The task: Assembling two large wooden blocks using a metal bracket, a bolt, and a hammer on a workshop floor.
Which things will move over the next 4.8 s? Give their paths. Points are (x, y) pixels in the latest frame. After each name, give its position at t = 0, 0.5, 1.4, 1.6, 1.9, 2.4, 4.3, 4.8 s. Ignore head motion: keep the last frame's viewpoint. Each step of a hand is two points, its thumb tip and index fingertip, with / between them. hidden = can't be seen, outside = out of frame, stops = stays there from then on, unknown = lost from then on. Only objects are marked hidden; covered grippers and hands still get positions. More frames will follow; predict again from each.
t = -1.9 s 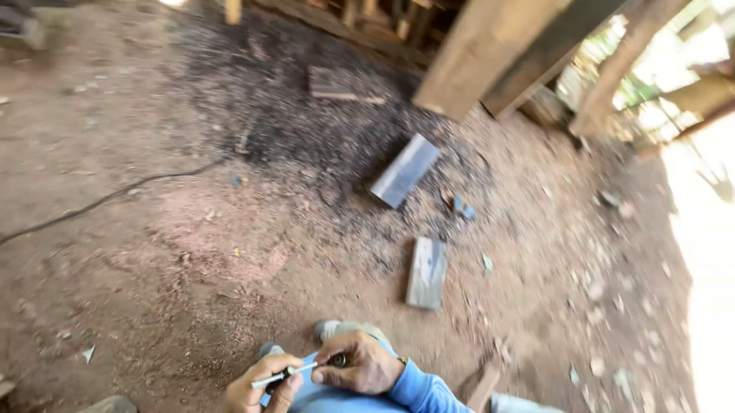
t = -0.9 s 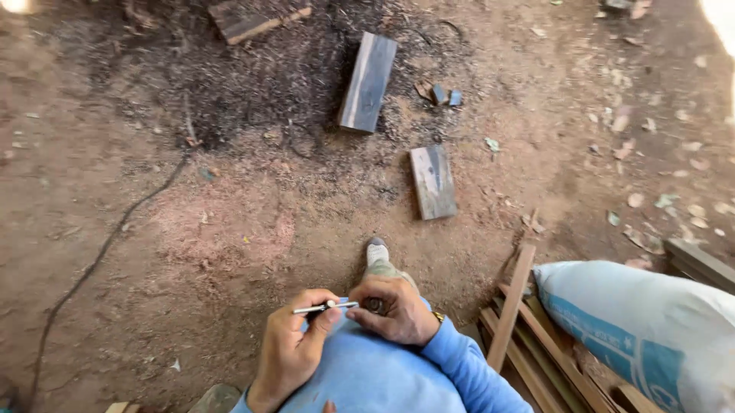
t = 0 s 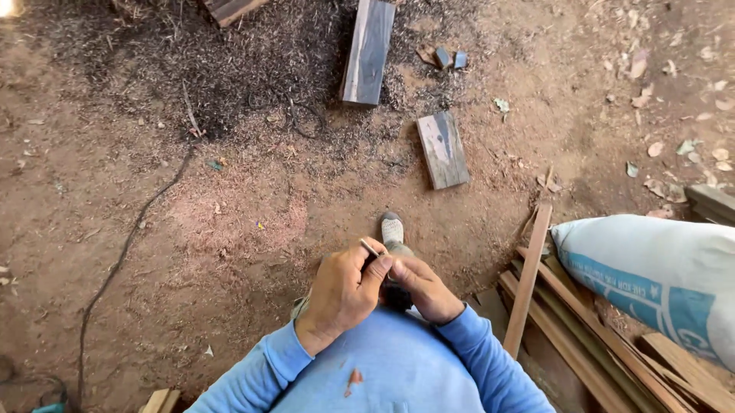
metal cutter head with bearing: (396, 296) (390, 294) (398, 302) (395, 298) (393, 294) (500, 221) (461, 180) (449, 107)
steel bolt and thin metal rod: (370, 248) (371, 248) (375, 248) (378, 245) (426, 222) (503, 185) (465, 162) (459, 92)
left hand: (388, 254)/(383, 257) (373, 247)/(374, 252) (380, 251)/(374, 256) (386, 254)/(377, 257) (388, 252)/(382, 252) (335, 272)/(330, 264) (345, 95)/(334, 104) (346, 96)/(337, 107)
right hand: (399, 263)/(377, 275) (429, 250)/(376, 262) (391, 272)/(374, 271) (381, 271)/(370, 277) (384, 268)/(374, 276) (504, 205)/(491, 206) (471, 161)/(457, 169) (461, 97)/(454, 98)

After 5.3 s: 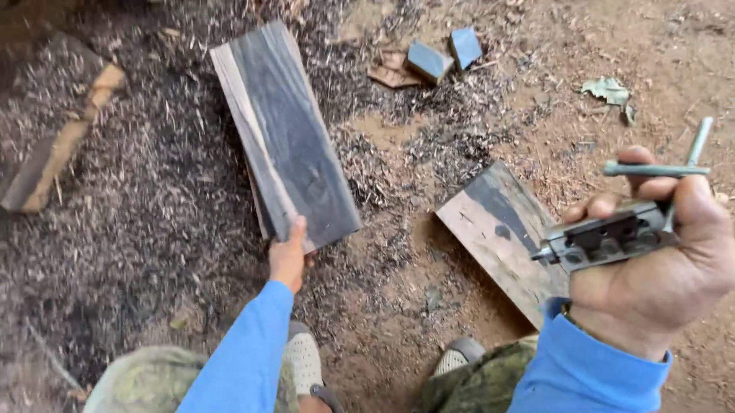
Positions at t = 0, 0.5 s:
dark wooden block with pale streak: (286, 138) (306, 179)
metal cutter head with bearing: (606, 239) (676, 270)
left hand: (302, 219)/(300, 232) (353, 263)/(316, 231)
right hand: (707, 198)/(658, 215) outside/(727, 270)

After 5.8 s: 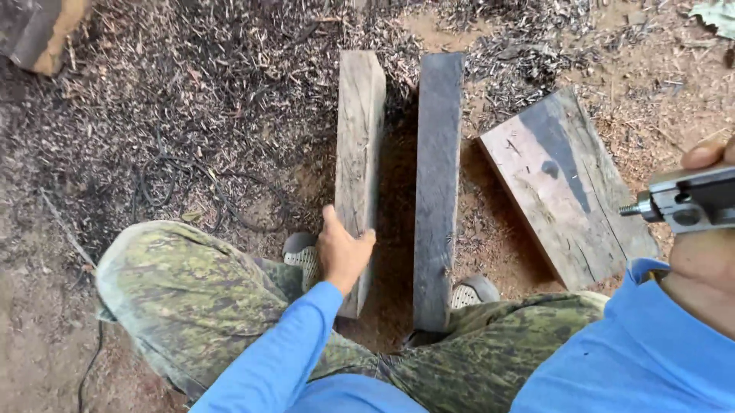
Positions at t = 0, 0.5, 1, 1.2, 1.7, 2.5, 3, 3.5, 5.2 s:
light weathered wooden block: (358, 184) (366, 204) (363, 171) (369, 174) (221, 252) stops
metal cutter head with bearing: hidden (666, 209) (683, 205) (667, 193) (514, 185) (574, 189) (571, 177) (504, 174) (481, 169)
steel bolt and thin metal rod: hidden hidden hidden hidden (513, 115) (561, 114) (585, 95) (505, 109) (494, 98)
left hand: (370, 231)/(329, 207) (393, 241)/(347, 222) (391, 213)/(348, 187) (391, 222)/(349, 195) (385, 204)/(348, 169) (236, 301)/(231, 283) unknown

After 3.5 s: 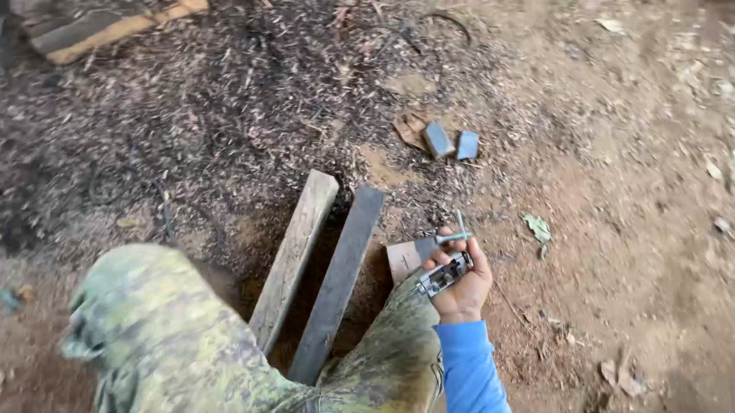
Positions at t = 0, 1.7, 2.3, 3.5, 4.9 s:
metal cutter head with bearing: (444, 274) (434, 264) (435, 265) (424, 278) (406, 285)
steel bolt and thin metal rod: (456, 236) (453, 228) (454, 229) (440, 239) (430, 247)
right hand: (475, 242)/(459, 243) (472, 233)/(453, 229) (473, 235)/(453, 230) (463, 247)/(439, 244) (450, 255)/(432, 259)

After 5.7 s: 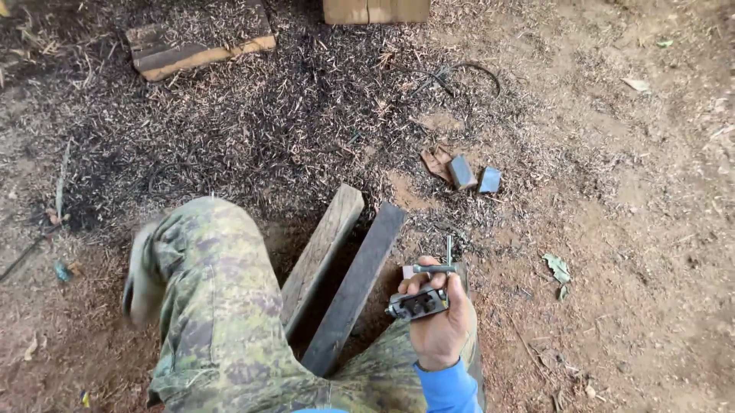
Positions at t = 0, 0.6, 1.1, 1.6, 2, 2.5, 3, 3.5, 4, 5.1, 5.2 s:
metal cutter head with bearing: (419, 304) (364, 301) (315, 283) (301, 270) (295, 290) (288, 304) (278, 302) (269, 305) (293, 312) (306, 321) (304, 323)
steel bolt and thin metal rod: (438, 267) (380, 264) (338, 260) (326, 270) (317, 278) (305, 288) (298, 288) (299, 295) (357, 308) (309, 317) (309, 314)
dark slotted metal bracket: hidden (316, 267) (305, 280) (288, 267) (259, 287) (245, 297) (264, 298) (264, 305) (290, 311) (304, 320) (302, 321)
left hand: (34, 372)/(47, 352) (312, 288)/(309, 264) (312, 305)/(321, 286) (293, 288)/(302, 277) (255, 311)/(267, 271) (236, 314)/(253, 293) (238, 277)/(260, 267) (254, 334)/(265, 293) (290, 332)/(297, 302) (301, 340)/(313, 307) (299, 342)/(312, 305)
right hand: (460, 282)/(438, 288) (394, 280)/(377, 284) (352, 274)/(332, 272) (321, 283)/(328, 258) (300, 291)/(303, 273) (275, 314)/(290, 297) (265, 317)/(280, 292) (268, 323)/(282, 300) (320, 329)/(334, 306) (310, 304)/(316, 303) (310, 303)/(314, 302)

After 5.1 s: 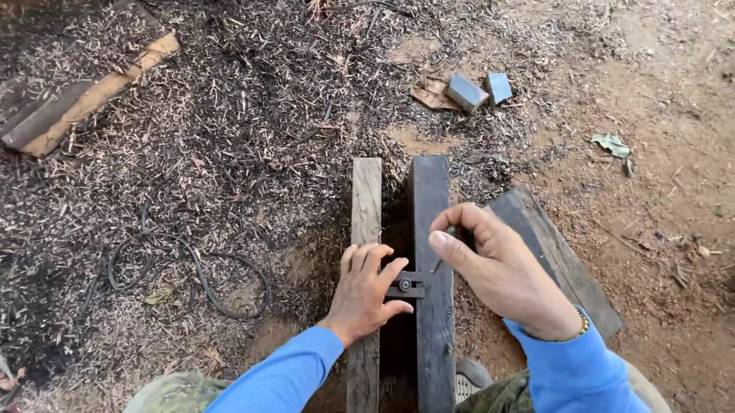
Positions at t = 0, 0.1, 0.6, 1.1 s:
steel bolt and thin metal rod: (440, 258) (435, 256) (423, 247) (414, 252)
dark slotted metal bracket: (401, 285) (400, 287) (382, 283) (380, 284)
left hand: (409, 310)/(404, 263) (409, 313)/(402, 260) (392, 326)/(336, 292) (386, 325)/(348, 289)
right hand: (435, 239)/(436, 238) (432, 240)/(431, 238) (402, 284)/(406, 243) (399, 301)/(403, 269)

